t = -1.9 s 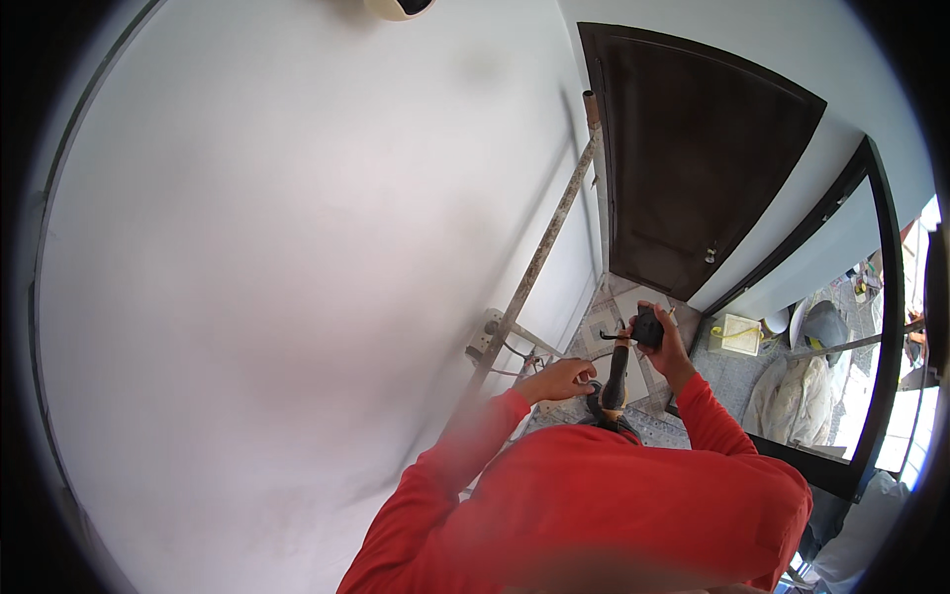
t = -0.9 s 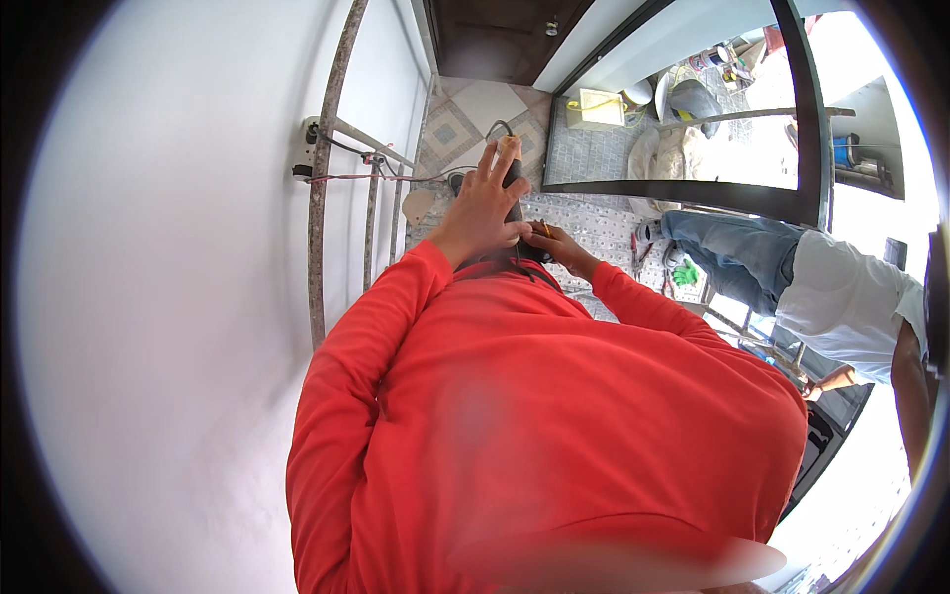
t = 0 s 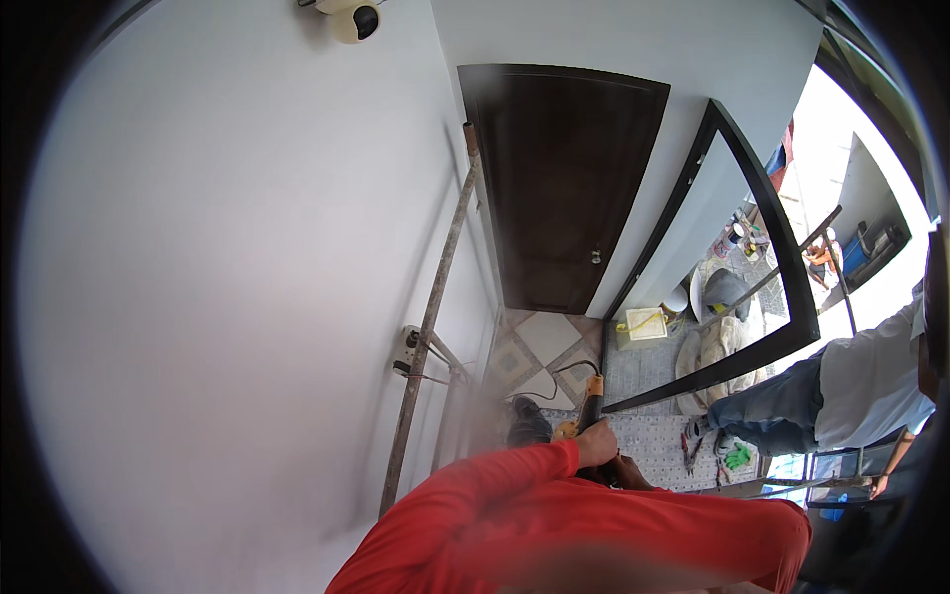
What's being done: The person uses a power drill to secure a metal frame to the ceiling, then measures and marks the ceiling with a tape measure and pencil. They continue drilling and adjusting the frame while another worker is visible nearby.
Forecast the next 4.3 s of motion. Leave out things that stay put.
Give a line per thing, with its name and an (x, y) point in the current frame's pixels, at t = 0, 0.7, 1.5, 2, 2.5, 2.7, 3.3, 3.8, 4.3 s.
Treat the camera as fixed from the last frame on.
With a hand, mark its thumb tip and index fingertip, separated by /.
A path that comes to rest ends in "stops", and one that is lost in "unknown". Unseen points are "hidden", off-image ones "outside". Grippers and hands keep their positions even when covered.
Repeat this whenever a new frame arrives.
yellow and black corded power drill: (591, 416) (580, 406) (545, 422) (548, 418) (563, 412) (560, 414) (550, 413) stops
left hand: (601, 453)/(596, 452) (590, 443)/(594, 422) (565, 409)/(536, 401) (576, 409)/(588, 386) (585, 452)/(578, 451) (586, 451)/(579, 451) (576, 449)/(571, 449) (575, 447)/(573, 445) (576, 442)/(571, 440)
right hand: (611, 449)/(602, 468) (595, 453)/(588, 446) (563, 457)/(545, 439) (566, 446)/(557, 443) (596, 441)/(586, 451) (602, 445)/(587, 457) (597, 445)/(582, 455) (597, 442)/(584, 453) (587, 445)/(577, 451)

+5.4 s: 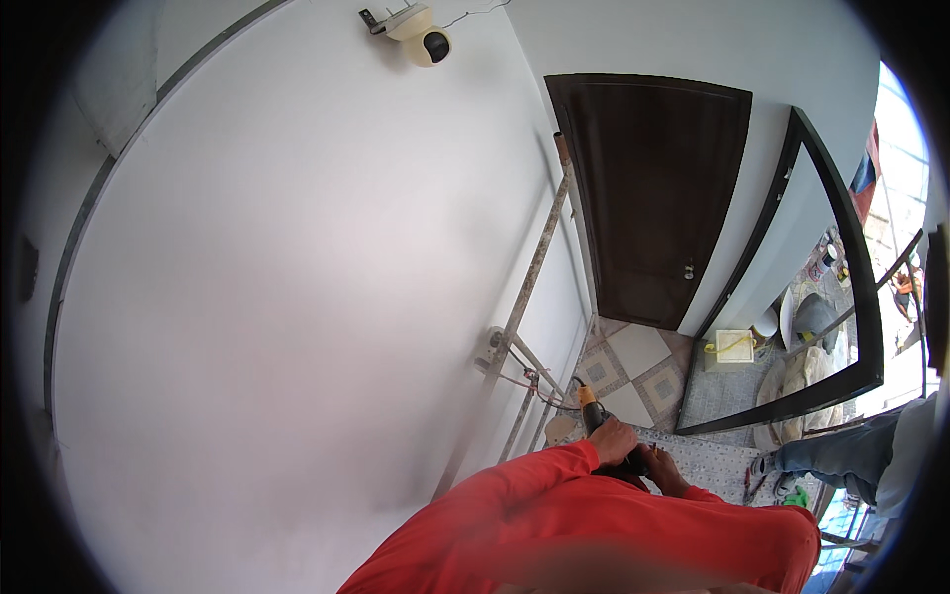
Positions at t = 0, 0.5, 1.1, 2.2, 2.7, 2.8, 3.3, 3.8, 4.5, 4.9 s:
yellow and black corded power drill: (597, 420) (594, 389) (592, 368) (612, 402) (606, 415) (607, 415) (607, 420) (600, 421) (598, 425) (613, 430)
yellow pencil: (653, 448) hidden hidden (678, 422) (670, 436) (669, 439) (679, 442) (667, 448) (660, 456) (669, 465)
black tape measure: hidden hidden hidden (664, 431) (657, 451) (658, 452) (661, 451) (652, 454) (647, 466) (653, 474)
left hand: (618, 452)/(619, 448) (620, 420)/(620, 413) (623, 397)/(624, 394) (648, 423)/(644, 427) (644, 436)/(638, 442) (645, 438)/(640, 443) (643, 446)/(638, 449) (634, 448)/(627, 453) (631, 454)/(625, 456) (639, 467)/(632, 468)
right hand: (644, 446)/(633, 460) (637, 415)/(638, 423) (646, 418)/(645, 414) (668, 419)/(656, 420) (661, 437)/(652, 436) (660, 438)/(652, 442) (666, 441)/(654, 440) (653, 442)/(642, 440) (649, 454)/(638, 456) (658, 462)/(645, 459)

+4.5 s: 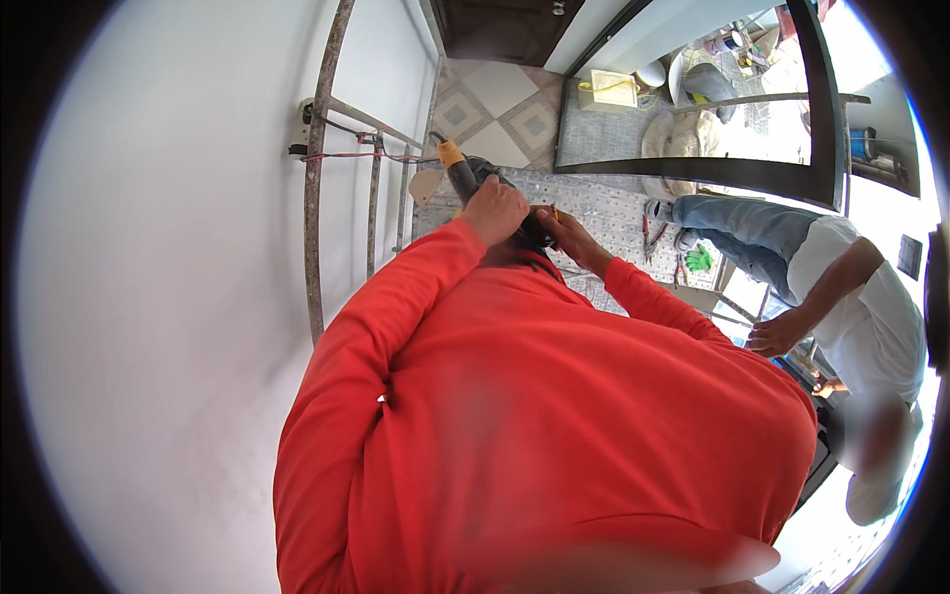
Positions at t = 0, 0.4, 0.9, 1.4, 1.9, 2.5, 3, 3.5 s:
yellow and black corded power drill: (465, 183) (485, 185) (477, 188) (474, 191) (472, 164) (450, 116) (432, 103) (438, 91)
yellow pencil: (554, 214) (567, 225) (565, 216) (553, 225) (536, 201) (511, 146) hidden hidden
left hand: (515, 214)/(508, 216) (528, 228)/(520, 230) (526, 227)/(519, 231) (523, 232)/(518, 233) (522, 215)/(511, 207) (494, 170)/(482, 163) (471, 150)/(462, 131) (470, 133)/(463, 113)
right hand: (539, 213)/(525, 215) (552, 223)/(535, 218) (544, 217)/(534, 224) (542, 230)/(540, 240) (530, 217)/(529, 211) (511, 156)/(510, 156) unknown

